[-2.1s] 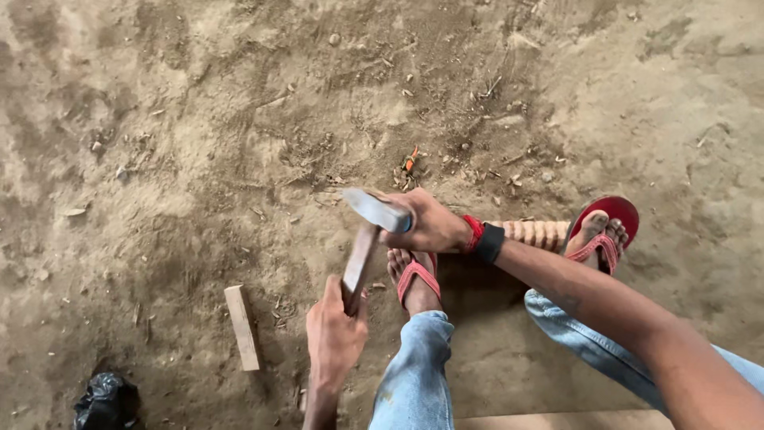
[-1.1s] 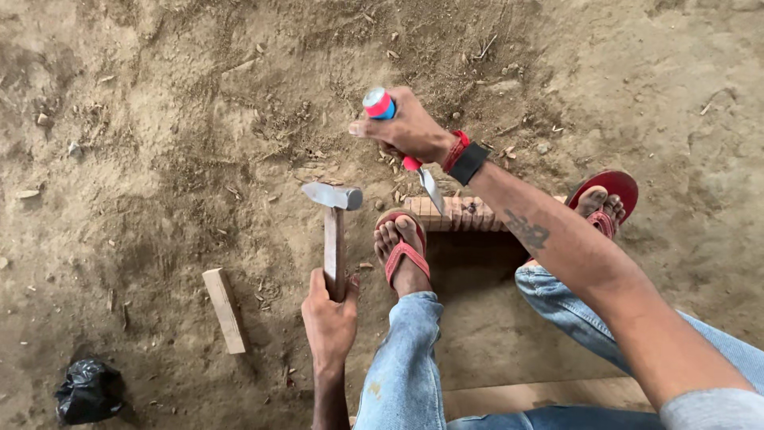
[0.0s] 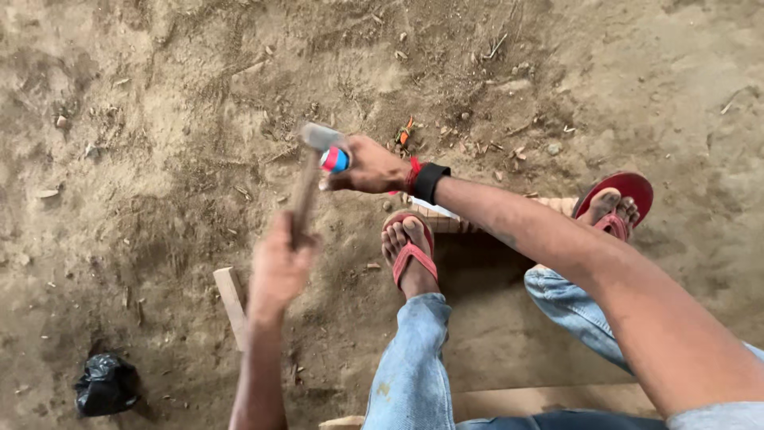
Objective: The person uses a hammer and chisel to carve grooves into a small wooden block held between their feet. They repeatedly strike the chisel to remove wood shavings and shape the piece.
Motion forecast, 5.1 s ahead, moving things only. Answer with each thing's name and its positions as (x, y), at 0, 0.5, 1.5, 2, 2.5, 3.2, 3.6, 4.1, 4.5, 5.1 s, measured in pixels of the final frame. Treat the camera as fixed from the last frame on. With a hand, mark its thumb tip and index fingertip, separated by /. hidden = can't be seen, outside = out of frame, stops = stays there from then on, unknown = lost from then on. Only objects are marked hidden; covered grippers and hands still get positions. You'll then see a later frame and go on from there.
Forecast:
steel hammer with wooden handle: (300, 215) (282, 224) (291, 212) (247, 215) (246, 202) (322, 222) (319, 219) (340, 229) (314, 259) (312, 266)
chisel with red and blue handle: (382, 183) (378, 184) (396, 178) (416, 176) (414, 173) (513, 129) (552, 172) (552, 154) (415, 156) (397, 173)
grooved wooden block: (492, 216) (492, 216) (492, 216) (492, 216) (492, 216) (492, 216) (503, 213) (505, 205) stops
left hand: (310, 229)/(304, 225) (301, 239)/(291, 235) (295, 240)/(290, 228) (282, 221)/(267, 214) (278, 210)/(268, 204) (322, 245)/(313, 237) (330, 242)/(318, 238) (352, 247)/(336, 233) (335, 249)/(318, 246) (333, 258)/(318, 253)
right hand: (325, 188)/(322, 167) (324, 192)/(334, 174) (341, 184)/(349, 165) (359, 175)/(378, 162) (360, 171)/(371, 159) (462, 118)/(485, 108) (491, 236)/(471, 191) (493, 213)/(487, 193) (351, 156)/(369, 142) (327, 167)/(342, 152)

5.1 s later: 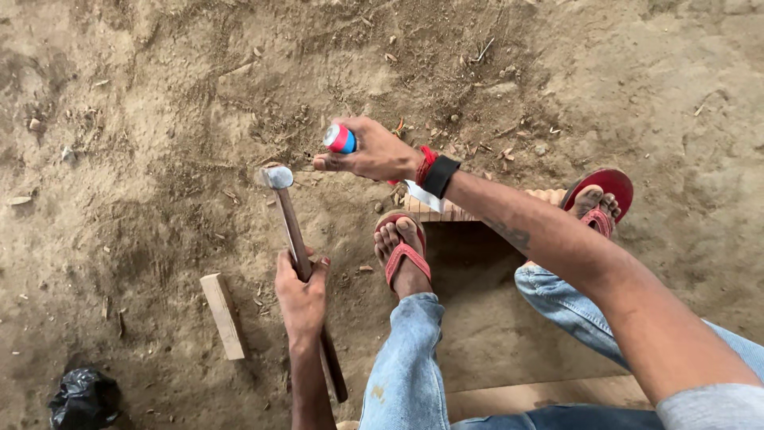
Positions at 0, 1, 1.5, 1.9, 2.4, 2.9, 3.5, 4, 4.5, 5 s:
steel hammer with wooden handle: (302, 270) (198, 252) (224, 260) (240, 255) (186, 250) (244, 256) (321, 238) (297, 249) (289, 267) (269, 233)
chisel with red and blue handle: (388, 174) (364, 192) (367, 189) (378, 187) (387, 191) (398, 190) (435, 186) (410, 145) (395, 168) (382, 178)
left hand: (324, 261)/(309, 256) (242, 245)/(226, 244) (261, 257)/(244, 248) (271, 258)/(259, 257) (249, 253)/(242, 257) (298, 262)/(287, 265) (329, 258)/(313, 247) (316, 260)/(303, 260) (308, 263)/(292, 257) (299, 232)/(289, 223)
right hand: (318, 169)/(332, 154) (319, 204)/(323, 184) (330, 201)/(323, 180) (339, 197)/(343, 180) (344, 200)/(351, 185) (357, 198)/(363, 184) (392, 196)/(407, 179) (361, 102)/(371, 103) (340, 153)/(348, 144) (330, 177)/(333, 162)

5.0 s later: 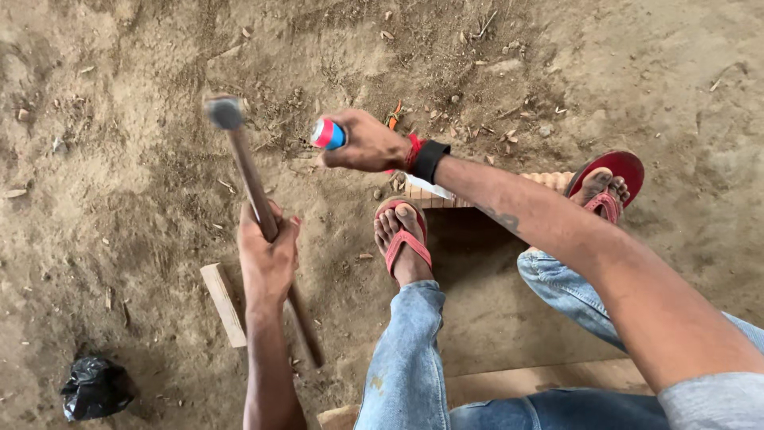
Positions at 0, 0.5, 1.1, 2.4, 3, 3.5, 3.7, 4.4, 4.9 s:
steel hammer with wooden handle: (265, 221) (287, 203) (295, 187) (313, 191) (293, 259) (302, 292) (304, 294) (268, 355) (262, 336)
chisel with red and blue handle: (380, 162) (388, 156) (394, 154) (479, 135) (386, 185) (369, 214) (367, 226) (363, 221) (366, 216)
left hand: (296, 219)/(285, 211) (301, 222)/(290, 210) (294, 211)/(286, 190) (318, 217)/(306, 202) (313, 243)/(296, 242) (320, 277)/(305, 276) (323, 282)/(309, 281) (285, 331)/(275, 340) (285, 312)/(283, 320)
right hand: (325, 162)/(328, 146) (330, 148)/(328, 131) (340, 144)/(336, 122) (450, 106)/(462, 100) (336, 212)/(343, 192) (328, 250)/(329, 227) (329, 265)/(330, 239) (328, 263)/(330, 238) (335, 244)/(325, 223)

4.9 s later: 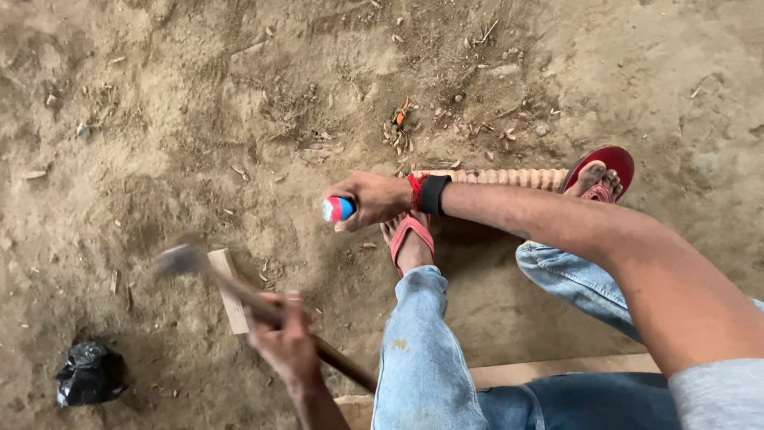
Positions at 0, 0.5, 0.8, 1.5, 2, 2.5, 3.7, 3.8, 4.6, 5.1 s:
steel hammer with wooden handle: (269, 315) (250, 307) (294, 306) (353, 291) (339, 306) (354, 297) (351, 277) (342, 283) (336, 324) (345, 297)
chisel with red and blue handle: (372, 205) (379, 204) (391, 208) (416, 212) (498, 158) (407, 165) (395, 193) (397, 195) (423, 211) (496, 143)
left hand: (292, 293)/(289, 301) (286, 292)/(279, 304) (316, 298)/(308, 303) (362, 299)/(348, 305) (350, 304)/(338, 311) (372, 298)/(354, 314) (369, 280)/(354, 288) (363, 278)/(351, 291) (358, 301)/(335, 300) (363, 301)/(346, 317)
right hand: (342, 231)/(333, 212) (349, 235)/(340, 214) (366, 241)/(370, 224) (399, 251)/(379, 226) (461, 188)/(455, 164) (368, 188)/(374, 175) (370, 220)/(361, 203) (373, 220)/(367, 205) (407, 243)/(403, 226) (463, 163)/(481, 152)

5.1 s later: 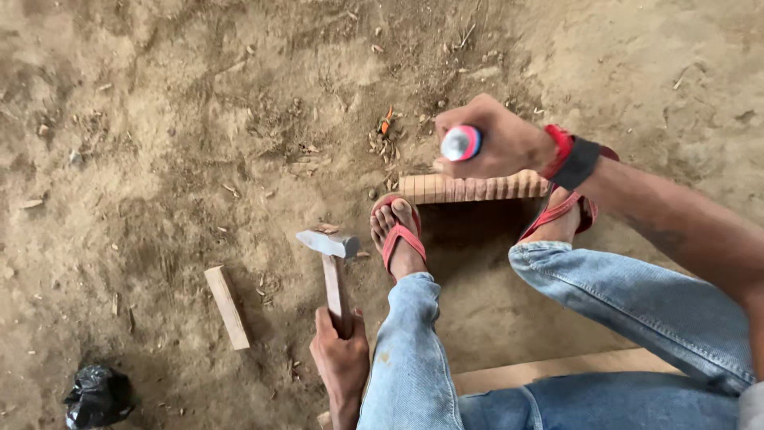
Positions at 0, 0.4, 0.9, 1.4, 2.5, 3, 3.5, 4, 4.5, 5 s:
steel hammer with wooden handle: (339, 308) (351, 309) (349, 306) (358, 298) (355, 295) (350, 293) (352, 243) (524, 155) (578, 106) (608, 127)
chisel with red and blue handle: (477, 148) (536, 149) (526, 141) (536, 129) (494, 98) (527, 148) (526, 159) (528, 166) (559, 167) (543, 166)
grooved wooden block: (483, 186) (483, 187) (485, 188) (509, 170) (494, 184) stops
left hand: (357, 311)/(342, 328) (368, 308)/(353, 319) (374, 312)/(359, 323) (380, 305)/(363, 311) (378, 301)/(362, 303) (374, 299)/(358, 303) (370, 259)/(349, 258) (513, 177)/(512, 146) (601, 126)/(640, 82) (659, 124)/(683, 90)
right hand: (446, 170)/(463, 158) (480, 209)/(472, 172) (481, 208)/(466, 176) (486, 180)/(474, 160) (446, 130)/(458, 123) (601, 106)/(572, 116) (585, 119)/(571, 137) (573, 128)/(567, 137) (588, 131)/(583, 110) (581, 126)/(549, 117)

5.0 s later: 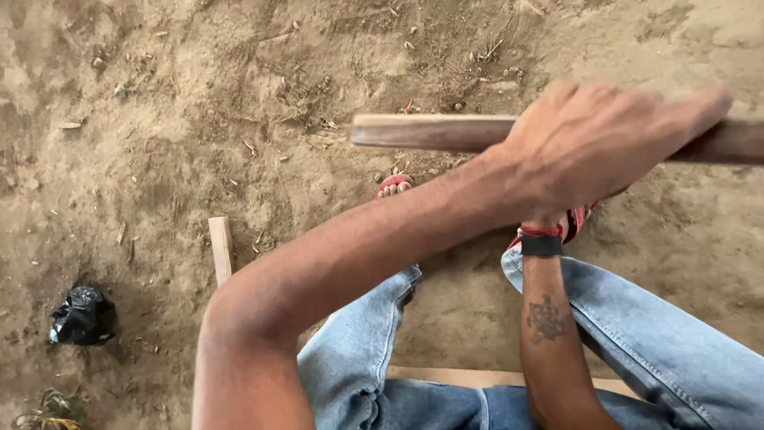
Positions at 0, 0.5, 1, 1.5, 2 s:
steel hammer with wooden handle: (597, 137) (484, 148) (395, 163) (406, 143) (395, 159)
chisel with red and blue handle: (542, 180) (527, 176) (482, 177) (538, 146) (524, 158)
left hand: (642, 141)/(668, 113) (528, 151)/(526, 134) (457, 155)/(455, 142) (406, 135)/(418, 124) (410, 151)/(419, 133)
right hand: (585, 150)/(557, 138) (568, 153)/(567, 133) (488, 146)/(503, 136) (592, 116)/(578, 123) (584, 127)/(562, 144)

